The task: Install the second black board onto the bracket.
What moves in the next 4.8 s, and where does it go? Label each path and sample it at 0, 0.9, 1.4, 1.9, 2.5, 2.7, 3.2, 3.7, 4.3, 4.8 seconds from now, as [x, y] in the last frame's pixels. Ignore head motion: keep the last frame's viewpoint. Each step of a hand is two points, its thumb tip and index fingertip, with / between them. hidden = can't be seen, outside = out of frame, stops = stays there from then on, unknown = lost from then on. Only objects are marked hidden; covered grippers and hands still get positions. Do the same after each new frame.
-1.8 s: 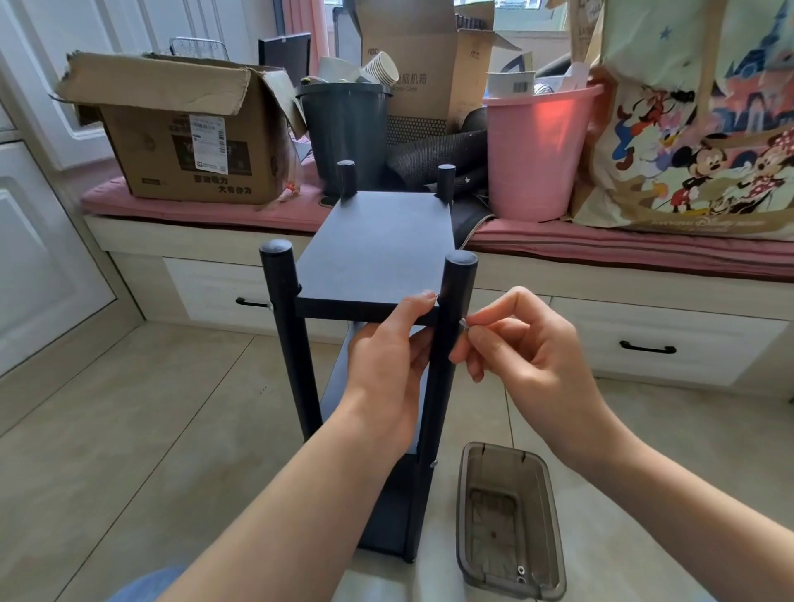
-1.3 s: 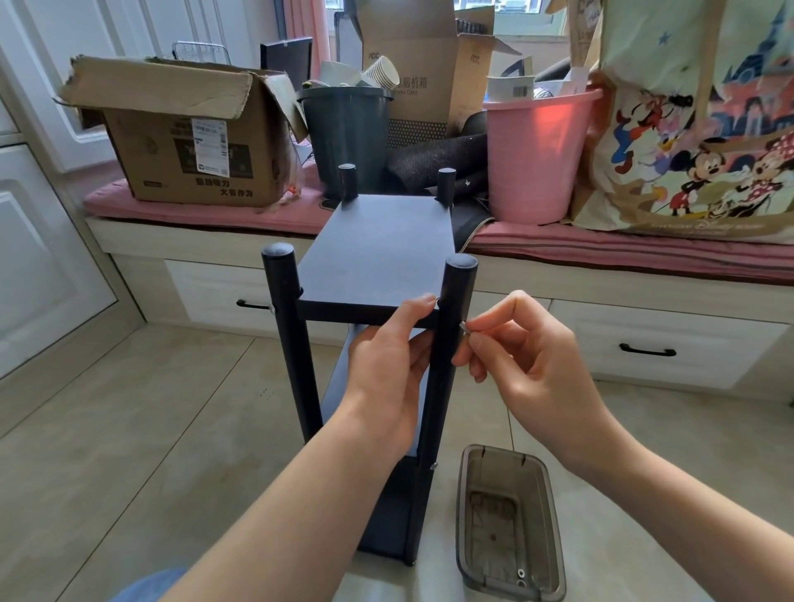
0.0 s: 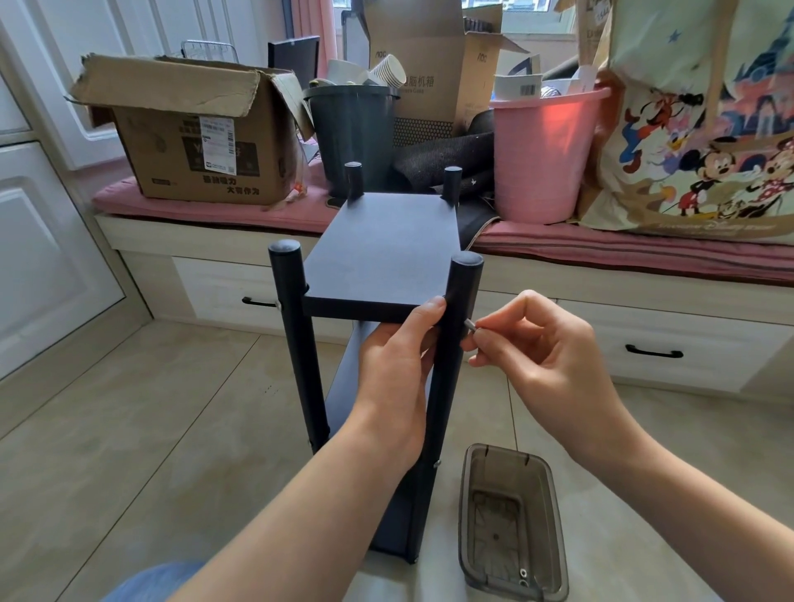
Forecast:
black three-tier shelf rack: [381, 360] [383, 362] [382, 361] [382, 362] [383, 362] [382, 363] [375, 363] [355, 389] [348, 390] [343, 394]
left hand: [437, 304]/[457, 307] [439, 304]/[452, 306] [439, 305]/[456, 305] [440, 304]/[454, 300] [441, 303]/[459, 301] [440, 301]/[456, 299] [425, 303]/[437, 295] [354, 314]/[376, 312] [387, 336]/[378, 296] [379, 329]/[379, 282]
right hand: [476, 334]/[483, 336] [483, 328]/[482, 333] [479, 336]/[487, 336] [474, 332]/[483, 332] [476, 318]/[473, 332] [472, 320]/[474, 328] [454, 319]/[467, 290] [381, 330]/[392, 276] [389, 310]/[390, 281] [381, 283]/[367, 294]

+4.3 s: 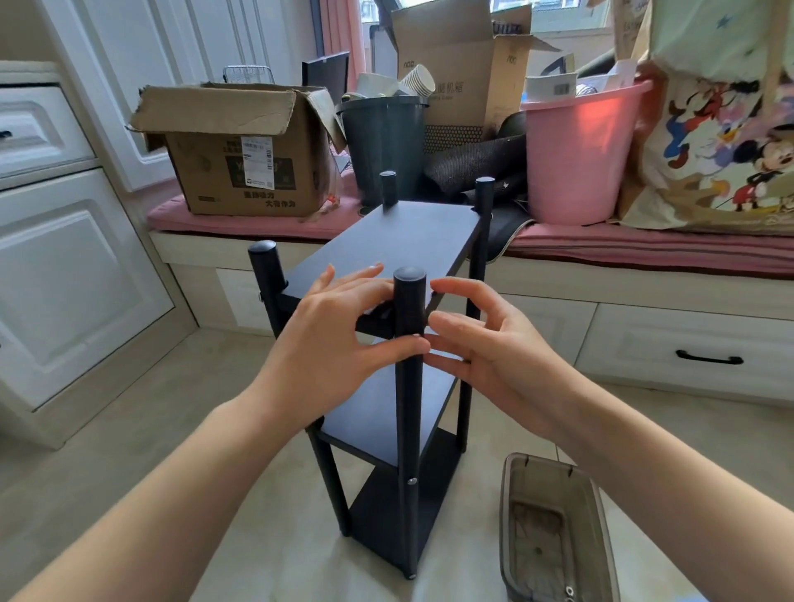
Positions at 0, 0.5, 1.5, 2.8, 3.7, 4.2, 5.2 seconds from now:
black three-tier shelf rack: [391, 397] [386, 401] [431, 379] [449, 375] [392, 376] [315, 367] [220, 448]
left hand: [430, 343]/[418, 304] [422, 337]/[420, 290] [444, 322]/[431, 292] [461, 326]/[416, 236] [432, 306]/[403, 249] [276, 281]/[245, 225] [52, 511]/[17, 500]
right hand: [430, 317]/[429, 289] [420, 291]/[405, 301] [551, 547]/[553, 547] [536, 503]/[534, 512] [431, 360]/[423, 370] [337, 334]/[330, 340] [183, 464]/[178, 468]

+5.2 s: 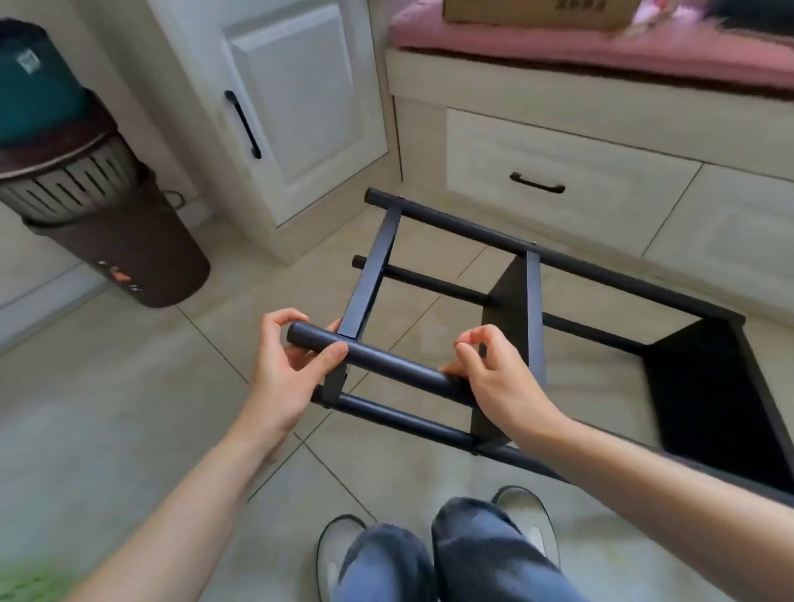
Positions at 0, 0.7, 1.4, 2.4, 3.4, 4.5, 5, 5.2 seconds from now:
black three-tier shelf rack: [512, 341] [484, 353] [470, 348] [463, 347] [465, 347] [456, 345] [462, 347] [465, 348]
small metal nut: hidden hidden [388, 383] [360, 414] [361, 420] hidden hidden hidden
left hand: [340, 347]/[309, 321] [346, 403]/[325, 379] [348, 411]/[326, 388] [350, 422]/[330, 393] [350, 425]/[329, 400] [345, 413]/[328, 398] [350, 423]/[329, 401] [349, 426]/[327, 404]
right hand: [457, 342]/[453, 345] [431, 382]/[431, 385] [385, 389]/[389, 383] [355, 412]/[353, 410] [353, 413]/[348, 420] [353, 410]/[348, 422] stops

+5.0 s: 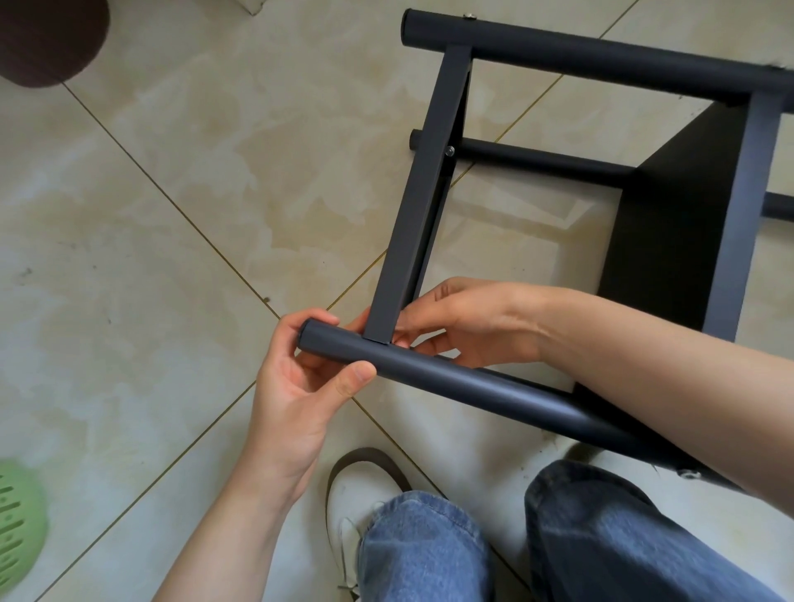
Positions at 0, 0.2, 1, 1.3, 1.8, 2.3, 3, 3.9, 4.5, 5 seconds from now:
right hand: [382, 329]/[381, 354] [375, 328]/[373, 351] [384, 331]/[379, 348] [374, 327]/[373, 346] [380, 329]/[373, 343] [386, 331]/[386, 348] [386, 330]/[377, 336] [373, 325]/[373, 341] stops

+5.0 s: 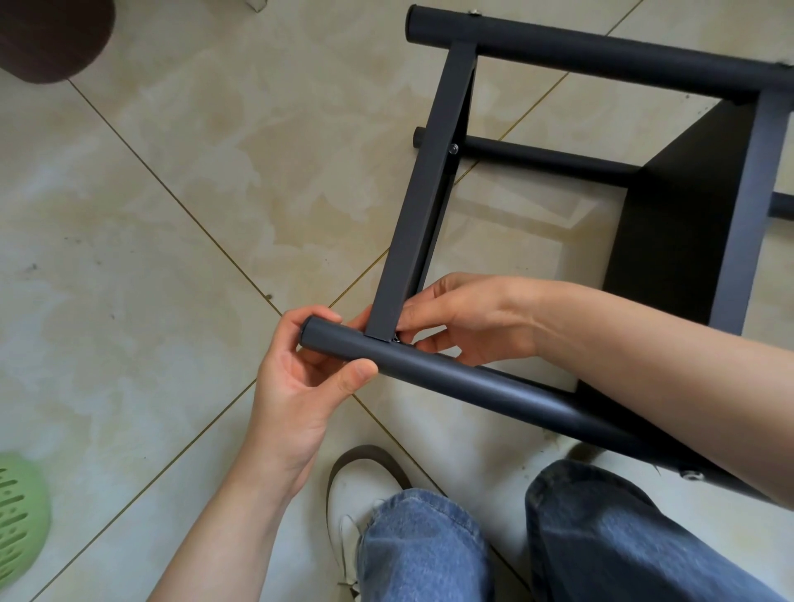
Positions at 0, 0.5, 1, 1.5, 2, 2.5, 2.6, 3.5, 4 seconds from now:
right hand: [381, 327]/[373, 338] [389, 334]/[384, 348] [380, 326]/[371, 336] [381, 323]/[370, 341] [373, 328]/[367, 342] [384, 329]/[379, 346] [390, 334]/[398, 348] [374, 330]/[374, 340] [374, 328]/[368, 339]

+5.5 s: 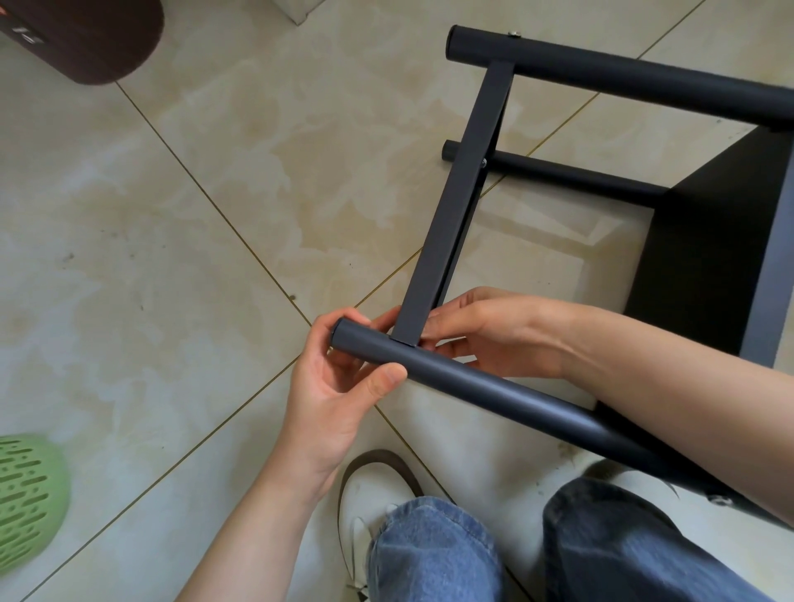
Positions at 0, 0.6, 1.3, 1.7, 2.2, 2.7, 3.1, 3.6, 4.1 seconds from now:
black three-tier shelf rack: [711, 262] [712, 262] [714, 263] [718, 269] [785, 318] outside hidden hidden hidden
left hand: [399, 368]/[367, 319] [400, 370]/[366, 322] [399, 368]/[367, 322] [406, 368]/[365, 322] [425, 360]/[383, 309] [545, 389]/[465, 276] unknown
right hand: [408, 335]/[400, 350] [406, 337]/[396, 344] [397, 332]/[400, 344] [415, 321]/[407, 341] [473, 379]/[442, 338] [612, 420]/[562, 336] unknown

